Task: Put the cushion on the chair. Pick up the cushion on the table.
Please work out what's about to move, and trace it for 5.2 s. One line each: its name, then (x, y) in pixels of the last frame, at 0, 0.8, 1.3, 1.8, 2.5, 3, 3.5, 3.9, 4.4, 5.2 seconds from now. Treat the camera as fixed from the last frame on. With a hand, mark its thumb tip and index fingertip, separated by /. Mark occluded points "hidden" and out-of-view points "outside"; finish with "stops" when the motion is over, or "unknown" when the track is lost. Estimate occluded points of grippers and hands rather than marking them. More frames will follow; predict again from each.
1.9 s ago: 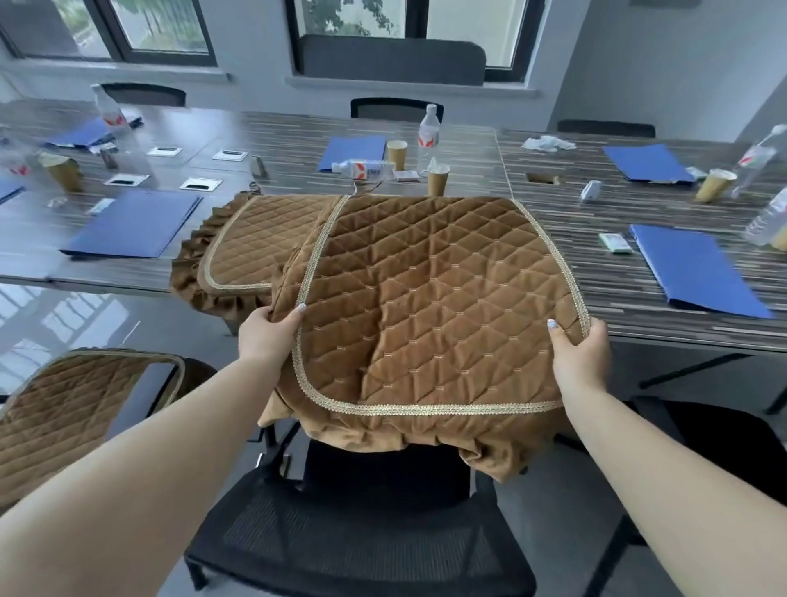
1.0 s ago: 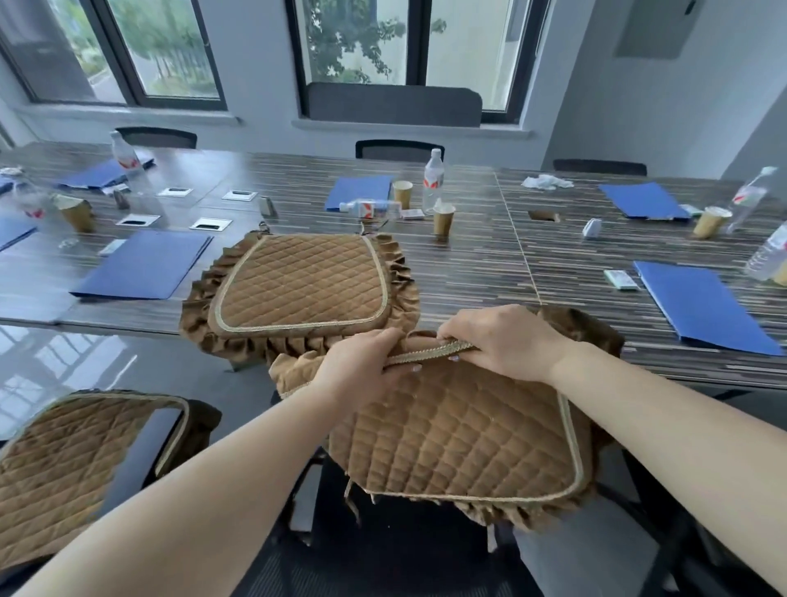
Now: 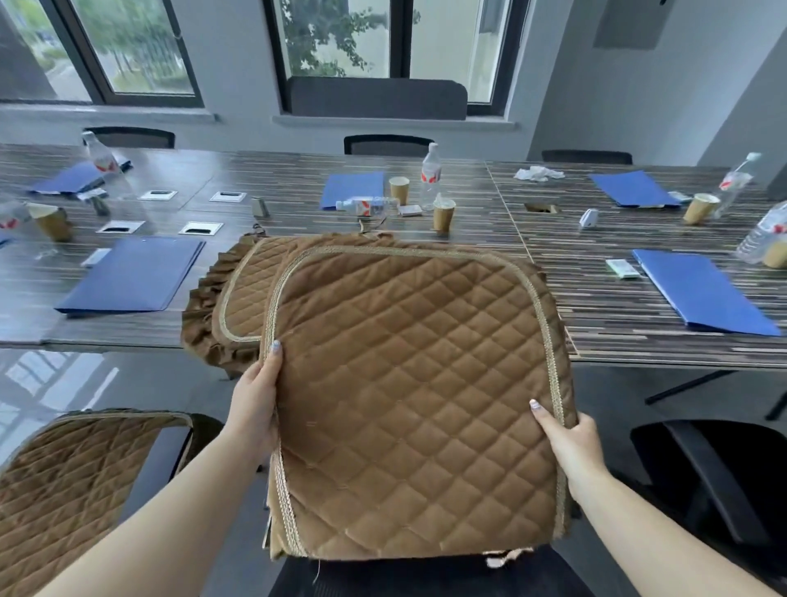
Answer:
brown quilted ruffled cushion: (416, 400) (434, 511) (423, 490) (419, 486) (425, 483) (420, 475) (397, 445) stops
brown quilted ruffled cushion: (243, 295) (243, 295) (243, 295) (243, 295) (243, 295) (243, 295) (243, 295) (243, 295) (238, 244) (219, 256)
left hand: (283, 341)/(297, 350) (345, 464)/(322, 472) (350, 466)/(326, 466) (349, 478)/(330, 478) (352, 471)/(337, 472) (359, 450)/(345, 438) (300, 372)/(294, 363) (252, 341)/(246, 334) (230, 304)/(218, 296) (223, 293)/(215, 312)
right hand: (528, 399)/(545, 414) (524, 472)/(536, 483) (495, 461)/(511, 465) (486, 490)/(510, 499) (487, 489)/(510, 494) (471, 459)/(485, 447) (447, 348)/(452, 338) (419, 314)/(430, 305) (370, 300)/(393, 292) (379, 317)/(393, 322)

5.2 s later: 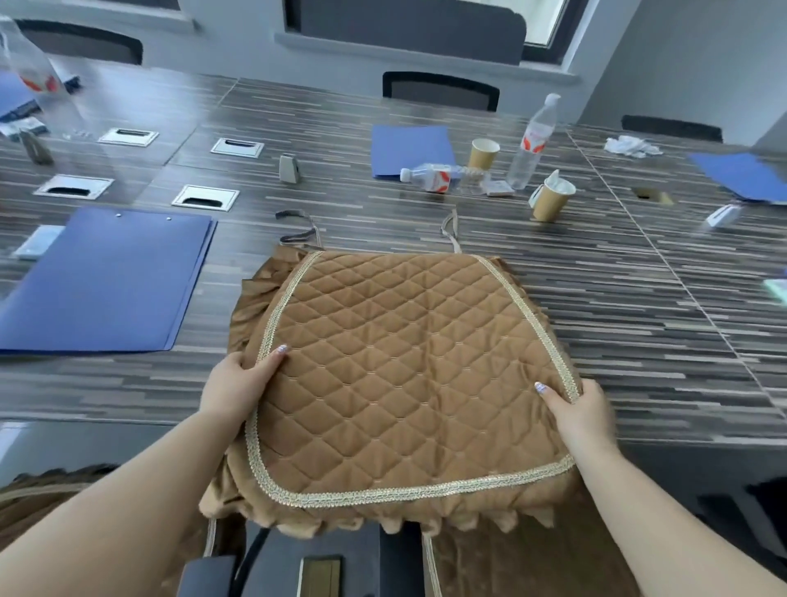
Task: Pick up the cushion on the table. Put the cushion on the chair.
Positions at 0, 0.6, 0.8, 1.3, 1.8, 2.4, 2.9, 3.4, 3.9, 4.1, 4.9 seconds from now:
brown quilted ruffled cushion: (406, 375) (582, 543) outside outside outside outside outside outside outside outside outside
left hand: (285, 341)/(268, 369) outside outside outside outside outside outside outside outside outside outside
right hand: (539, 385)/(558, 392) outside outside unknown

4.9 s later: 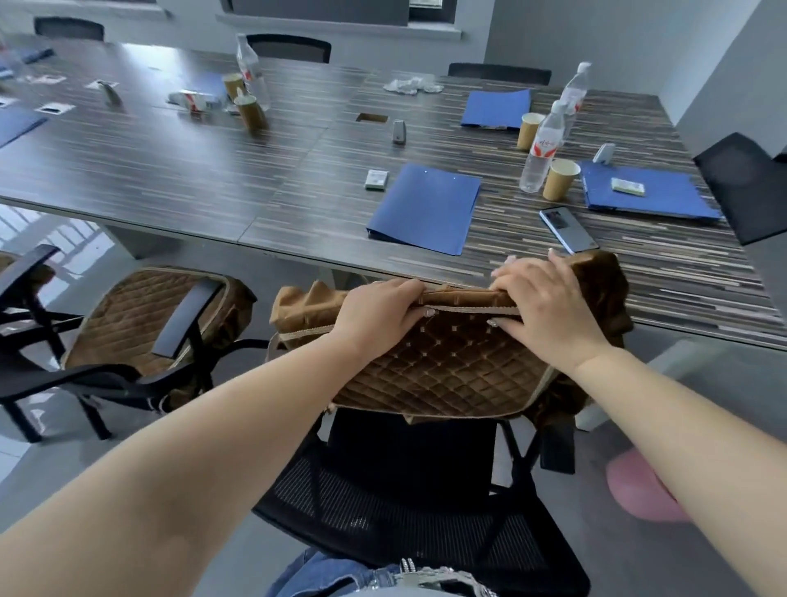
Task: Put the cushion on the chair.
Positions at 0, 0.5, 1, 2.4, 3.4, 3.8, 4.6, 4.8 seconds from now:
brown quilted ruffled cushion: (445, 351) (435, 338) (413, 349) (429, 427) stops
left hand: (429, 299)/(421, 287) (388, 283)/(380, 288) (285, 272)/(289, 286) (362, 386)/(345, 371) (370, 368)/(346, 365) (370, 375)/(344, 363) stops
right hand: (498, 327)/(496, 287) (505, 376)/(560, 335) (528, 375)/(534, 385) (495, 417)/(508, 421) (493, 372)/(503, 383) (512, 366)/(520, 373) (501, 402)/(516, 404) (503, 398)/(519, 399)

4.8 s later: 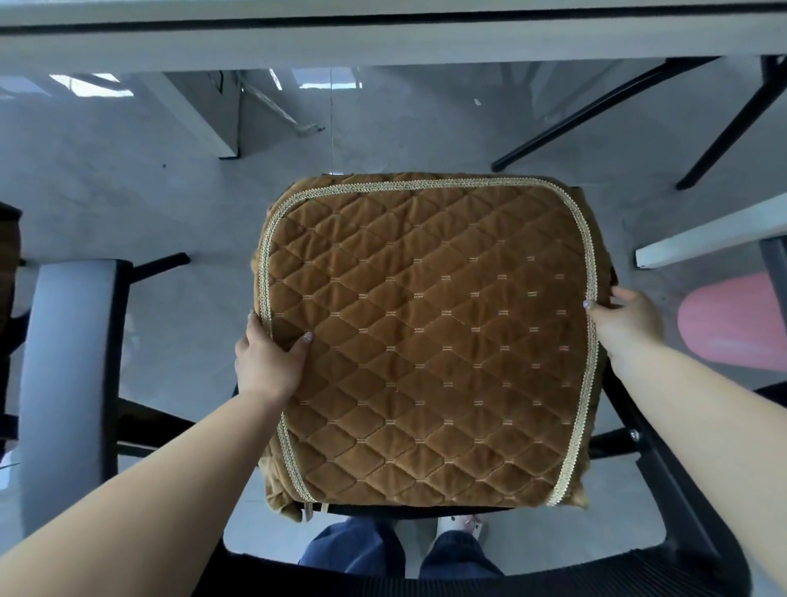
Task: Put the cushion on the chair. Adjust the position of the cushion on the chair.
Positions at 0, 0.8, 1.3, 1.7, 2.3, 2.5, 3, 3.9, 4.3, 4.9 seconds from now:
brown quilted ruffled cushion: (7, 265) (7, 265) (7, 265) (7, 265) (7, 265) (7, 265) (43, 326) (78, 352) (49, 343) outside
brown quilted ruffled cushion: (427, 342) (433, 271) stops
left hand: (309, 330)/(249, 310) (323, 546)/(315, 505) unknown
right hand: (584, 301)/(608, 288) (423, 523)/(420, 468) unknown

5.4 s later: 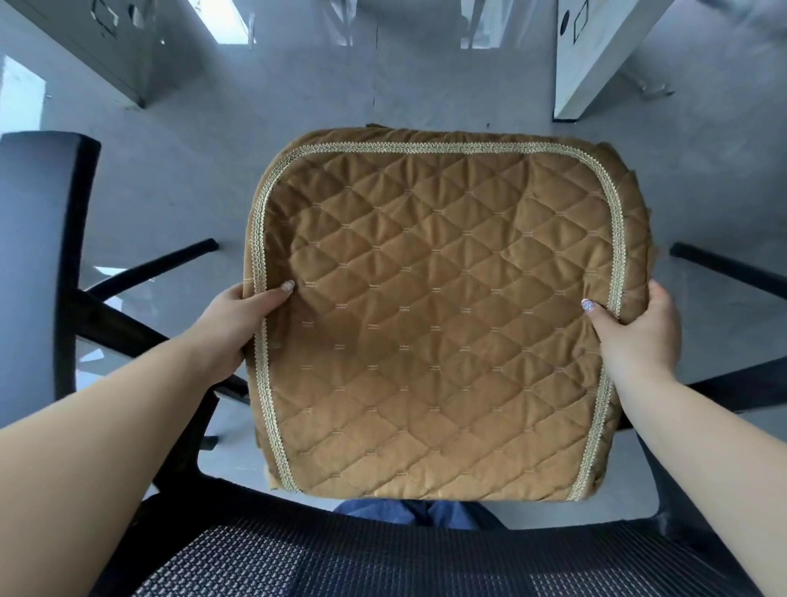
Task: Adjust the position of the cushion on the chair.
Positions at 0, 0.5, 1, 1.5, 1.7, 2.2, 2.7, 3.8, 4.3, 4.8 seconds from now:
left hand: (298, 285)/(295, 289) (313, 294)/(285, 300) (311, 319)/(285, 310) outside/(135, 583) unknown
right hand: (584, 300)/(643, 279) (592, 301)/(655, 281) (561, 328)/(632, 283) outside/(368, 446) unknown

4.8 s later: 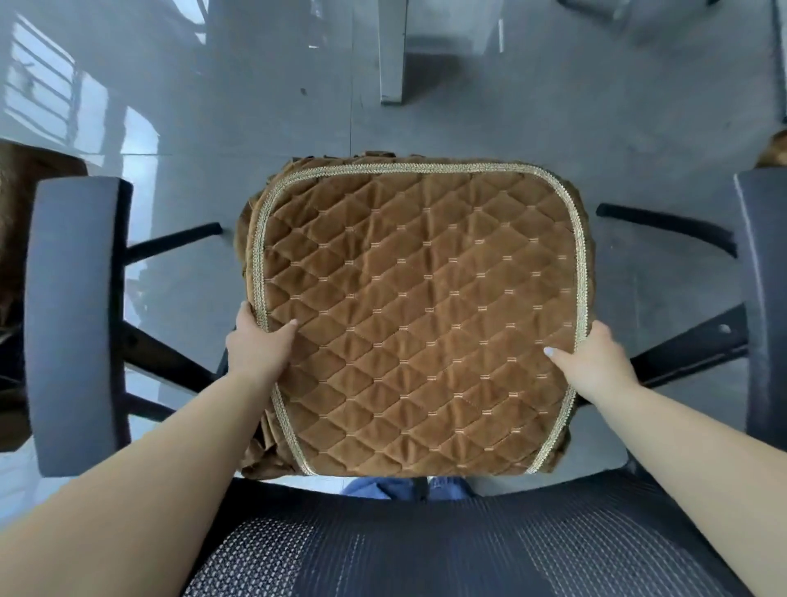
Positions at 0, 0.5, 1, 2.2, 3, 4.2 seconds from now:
brown quilted ruffled cushion: (418, 318) (417, 310) (322, 222) stops
brown quilted ruffled cushion: (18, 228) (18, 228) (18, 228) (18, 228) (18, 228) (72, 290)
left hand: (296, 311)/(252, 300) (294, 311)/(248, 291) (223, 365)/(225, 343) unknown
right hand: (547, 347)/(594, 329) (548, 339)/(594, 315) (532, 330)/(520, 302) unknown

